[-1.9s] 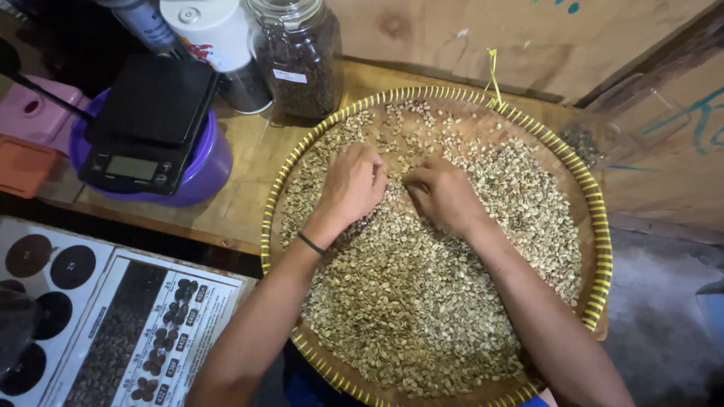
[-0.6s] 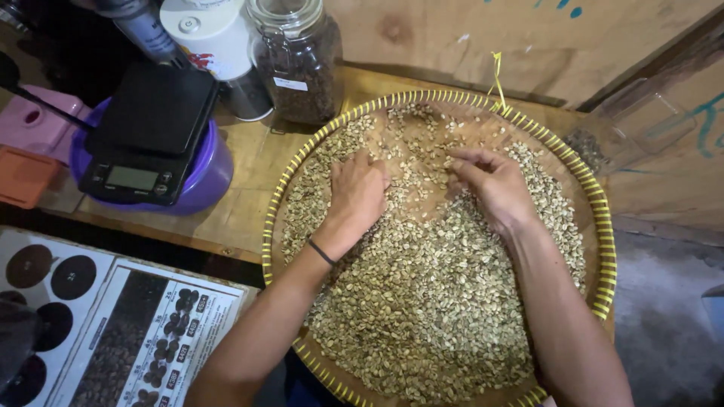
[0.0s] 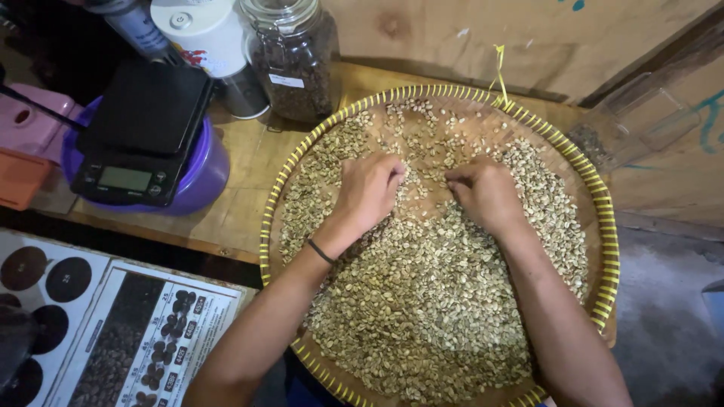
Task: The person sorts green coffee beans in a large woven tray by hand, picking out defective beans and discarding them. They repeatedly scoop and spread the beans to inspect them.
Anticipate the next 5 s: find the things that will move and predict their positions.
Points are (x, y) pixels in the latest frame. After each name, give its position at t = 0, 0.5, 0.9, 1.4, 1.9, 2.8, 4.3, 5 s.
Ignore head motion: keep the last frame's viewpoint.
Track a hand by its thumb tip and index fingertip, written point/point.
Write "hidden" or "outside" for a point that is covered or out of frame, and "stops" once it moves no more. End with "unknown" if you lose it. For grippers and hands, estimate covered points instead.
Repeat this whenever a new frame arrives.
left hand: (400, 183)/(400, 182) (406, 193)/(409, 192) (402, 191)/(405, 191) (385, 153)/(387, 151) (379, 155)/(388, 157) (369, 170)/(375, 169) (354, 144)/(360, 149) (380, 209)/(388, 205)
right hand: (451, 188)/(445, 180) (443, 192)/(445, 190) (447, 172)/(443, 165) (415, 204)/(404, 196) (398, 217)/(396, 213) (401, 144)/(401, 157) (373, 182)/(365, 177) (419, 165)/(422, 168)

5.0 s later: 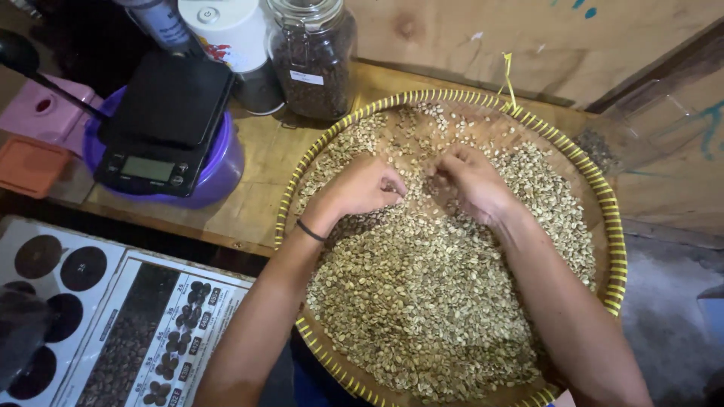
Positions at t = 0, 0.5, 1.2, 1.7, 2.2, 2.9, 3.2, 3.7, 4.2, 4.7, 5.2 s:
left hand: (394, 205)/(402, 202) (378, 162)/(384, 163) (359, 140)/(361, 148) (359, 165)/(361, 168) (365, 176)/(366, 172) (370, 153)/(371, 166) (356, 147)/(363, 158) (362, 159)/(369, 153) (373, 163)/(370, 164) (364, 131)/(368, 141) (363, 143)/(381, 154)
right hand: (435, 163)/(438, 166) (422, 155)/(411, 163) (373, 177)/(370, 172) (371, 175)/(373, 172) (375, 185)/(386, 180) (414, 152)/(421, 148) (406, 150)/(393, 159) (383, 171)/(382, 164) (420, 138)/(402, 148) (395, 165)/(397, 162) (412, 142)/(398, 141)

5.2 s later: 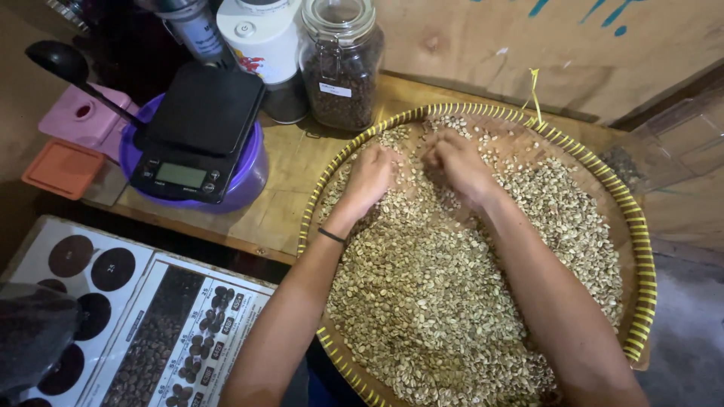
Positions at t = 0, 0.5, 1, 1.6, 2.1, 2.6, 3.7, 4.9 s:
pile of green coffee beans: (457, 282) (457, 282) (457, 282) (457, 282) (459, 263) (467, 261) (463, 280) (460, 282)
left hand: (387, 154)/(403, 165) (388, 152)/(392, 160) (451, 162)/(456, 165) (548, 211)/(542, 157) (495, 233)/(475, 182) (518, 243)/(520, 200) (480, 203)/(478, 179) (475, 212)/(469, 185)
right hand: (437, 155)/(423, 154) (402, 157)/(401, 152) (436, 162)/(441, 165) (494, 199)/(480, 193) (697, 95)/(704, 109) (677, 145)/(656, 130) (454, 299)/(437, 255) (500, 270)/(477, 247)

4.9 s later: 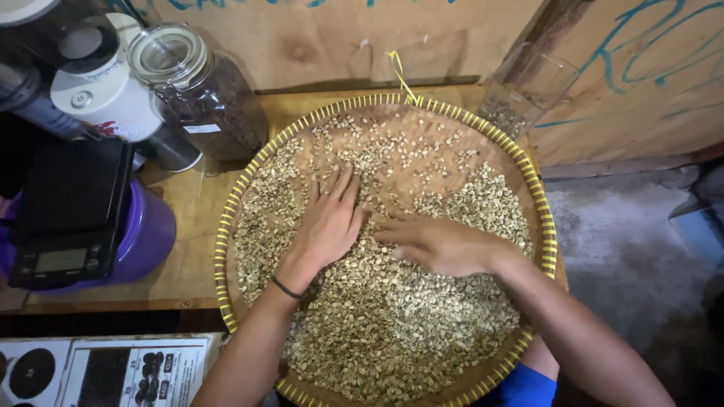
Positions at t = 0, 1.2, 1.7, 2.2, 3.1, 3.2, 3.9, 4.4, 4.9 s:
left hand: (366, 202)/(359, 178) (393, 165)/(387, 165) (397, 163)/(396, 163) (351, 194)/(360, 187) (351, 207)/(348, 199) (354, 209)/(356, 192) (350, 194)/(348, 185) (356, 199)/(363, 177) (356, 198)/(362, 190)
right hand: (387, 252)/(371, 235) (470, 163)/(455, 166) (482, 155)/(478, 152) (474, 154)/(471, 148) (400, 204)/(403, 199) (386, 195)/(375, 185) (379, 188)/(369, 180) (375, 189)/(381, 187) (386, 165)/(387, 162)

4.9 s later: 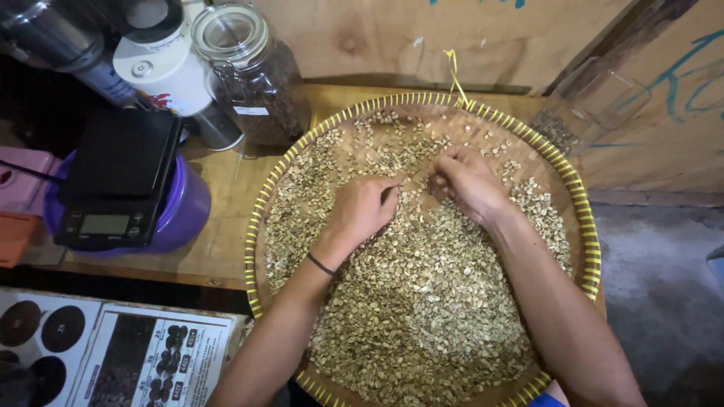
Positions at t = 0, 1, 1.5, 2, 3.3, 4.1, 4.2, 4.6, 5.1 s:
left hand: (396, 198)/(402, 191) (384, 183)/(387, 182) (373, 170)/(381, 169) (394, 196)/(401, 193) (369, 171)/(378, 169) (412, 223)/(417, 220) (411, 224)/(418, 222) (405, 215)/(406, 219) (399, 185)/(398, 193)
right hand: (433, 169)/(435, 166) (409, 201)/(394, 191) (407, 202)/(410, 198) (431, 182)/(428, 184) (390, 227)/(384, 219) (448, 193)/(436, 200) (448, 194)/(426, 202) (422, 233)/(415, 224) (426, 225)/(428, 222)

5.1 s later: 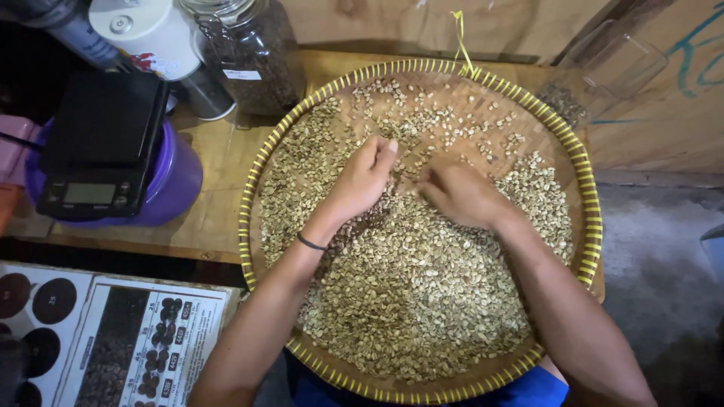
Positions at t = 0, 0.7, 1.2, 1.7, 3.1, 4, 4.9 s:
left hand: (396, 155)/(394, 164) (428, 208)/(432, 206) (402, 165)/(410, 167) (382, 143)/(384, 151) (386, 165)/(394, 161) (383, 169)/(389, 166) (397, 188)/(407, 185)
right hand: (423, 198)/(425, 196) (460, 159)/(453, 165) (449, 183)/(434, 185) (432, 187)/(426, 176) (413, 160)/(404, 153) (417, 168)/(423, 169) (445, 152)/(431, 164)

